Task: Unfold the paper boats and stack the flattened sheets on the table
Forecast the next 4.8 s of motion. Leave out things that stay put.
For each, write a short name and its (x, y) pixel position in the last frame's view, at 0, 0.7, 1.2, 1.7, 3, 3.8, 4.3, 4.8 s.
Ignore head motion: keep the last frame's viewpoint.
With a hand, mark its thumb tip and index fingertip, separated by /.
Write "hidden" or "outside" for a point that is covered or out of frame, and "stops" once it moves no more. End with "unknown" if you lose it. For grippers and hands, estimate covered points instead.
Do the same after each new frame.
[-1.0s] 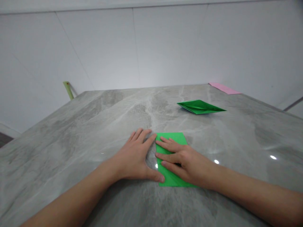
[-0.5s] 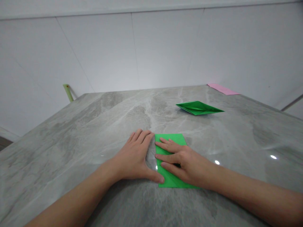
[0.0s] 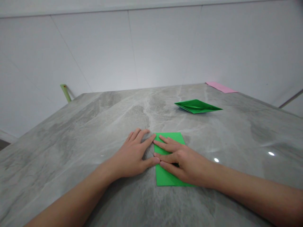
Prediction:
bright green folded paper sheet: (171, 158) (171, 159) (171, 158) (172, 160) (165, 157) (169, 176) (172, 178) (166, 167)
left hand: (160, 159)/(155, 136) (160, 154)/(156, 136) (162, 154)/(155, 135) (171, 167)/(175, 147) (158, 153)/(149, 136) (155, 161)/(166, 144) (172, 175)/(167, 145) (164, 159)/(160, 141)
right hand: (160, 165)/(152, 160) (170, 157)/(156, 144) (186, 166)/(172, 162) unknown

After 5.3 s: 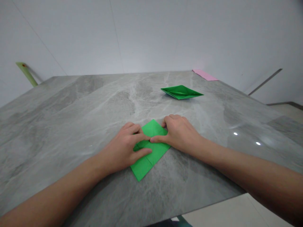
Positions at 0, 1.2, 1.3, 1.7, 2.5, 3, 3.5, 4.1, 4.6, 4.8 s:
bright green folded paper sheet: (149, 149) (147, 126) (147, 125) (145, 128) (146, 138) (147, 138) (148, 139) (148, 136) (151, 139) (151, 139)
left hand: (150, 150)/(151, 142) (137, 127)/(137, 125) (138, 128)/(138, 129) (137, 126)/(138, 128) (136, 139)/(150, 132) (139, 146)/(144, 124) (139, 156)/(144, 124) (139, 157)/(147, 129) (145, 164)/(150, 130) (148, 166)/(149, 127)
right hand: (151, 139)/(164, 128) (152, 131)/(148, 131) (154, 128)/(150, 129) (155, 124)/(151, 121) (156, 149)/(145, 150) (165, 145)/(146, 153) (165, 152)/(153, 158) (149, 139)/(163, 144) (147, 139)/(160, 143) (148, 138)/(158, 142)

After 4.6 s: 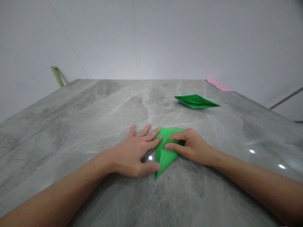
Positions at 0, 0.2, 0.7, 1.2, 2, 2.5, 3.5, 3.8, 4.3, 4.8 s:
bright green folded paper sheet: (167, 147) (167, 147) (166, 148) (166, 147) (166, 146) (165, 143) (166, 140) stops
left hand: (161, 172)/(166, 138) (164, 175)/(164, 134) (164, 182)/(162, 130) (163, 170)/(160, 128) (167, 178)/(162, 133) (164, 171)/(160, 138) (163, 173)/(158, 140) (163, 173)/(164, 138) (163, 172)/(167, 141) (162, 172)/(166, 141)
right hand: (164, 146)/(176, 153) (164, 145)/(174, 151) (162, 142)/(167, 146) (161, 142)/(166, 144) (162, 141)/(167, 142) (162, 147)/(159, 130) (171, 148)/(163, 120) (173, 145)/(166, 118) (171, 148)/(164, 119) (178, 140)/(170, 116)

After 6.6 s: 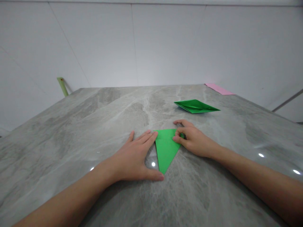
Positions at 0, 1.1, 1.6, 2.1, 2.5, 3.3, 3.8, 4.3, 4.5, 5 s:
bright green folded paper sheet: (167, 147) (168, 150) (169, 156) (170, 156) (170, 156) (170, 156) (171, 155) stops
left hand: (164, 180)/(158, 134) (166, 170)/(160, 136) (166, 176)/(164, 140) (167, 176)/(163, 140) (168, 175)/(164, 140) (168, 181)/(163, 150) (168, 182)/(163, 152) (168, 185)/(165, 151) (167, 186)/(166, 150) (168, 185)/(169, 150)
right hand: (173, 138)/(178, 142) (168, 140)/(174, 145) (165, 146)/(173, 150) (166, 146)/(173, 150) (167, 146)/(174, 149) (168, 145)/(176, 149) (168, 147)/(172, 143) (170, 173)/(159, 138) (174, 170)/(159, 137) (182, 157)/(168, 132)

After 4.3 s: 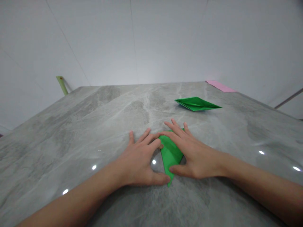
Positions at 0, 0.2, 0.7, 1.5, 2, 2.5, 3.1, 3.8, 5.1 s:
bright green folded paper sheet: (171, 153) (172, 153) (173, 152) (173, 151) (173, 150) (174, 148) (175, 146) (176, 148) (160, 132)
left hand: (169, 183)/(165, 149) (168, 184)/(166, 148) (169, 182)/(170, 148) (168, 182)/(174, 150) (168, 183)/(173, 149) (169, 182)/(174, 150) (168, 179)/(173, 148) (172, 181)/(173, 148) (155, 144)/(152, 133)
right hand: (171, 170)/(159, 136) (175, 167)/(159, 135) (183, 154)/(169, 130) (178, 155)/(169, 124) (181, 158)/(167, 125) (189, 145)/(174, 121) (167, 203)/(163, 155) (167, 182)/(174, 150) (180, 144)/(162, 132)

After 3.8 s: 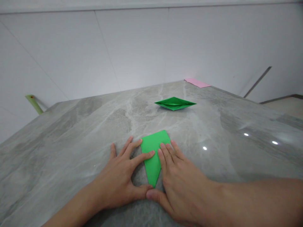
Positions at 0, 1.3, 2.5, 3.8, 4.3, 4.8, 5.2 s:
bright green folded paper sheet: (155, 153) (138, 140) (140, 140) (136, 161) (133, 163) (136, 169) (140, 169)
left hand: (152, 190)/(153, 154) (135, 153)/(132, 142) (85, 129)/(116, 129) (132, 156)/(139, 147) (132, 157)/(140, 150) (133, 164)/(143, 151) (133, 163)/(146, 148)
right hand: (145, 192)/(154, 156) (158, 149)/(139, 140) (155, 125)/(161, 134) (146, 165)/(144, 154) (147, 171)/(142, 161) (147, 154)/(142, 150) (149, 144)/(147, 123)

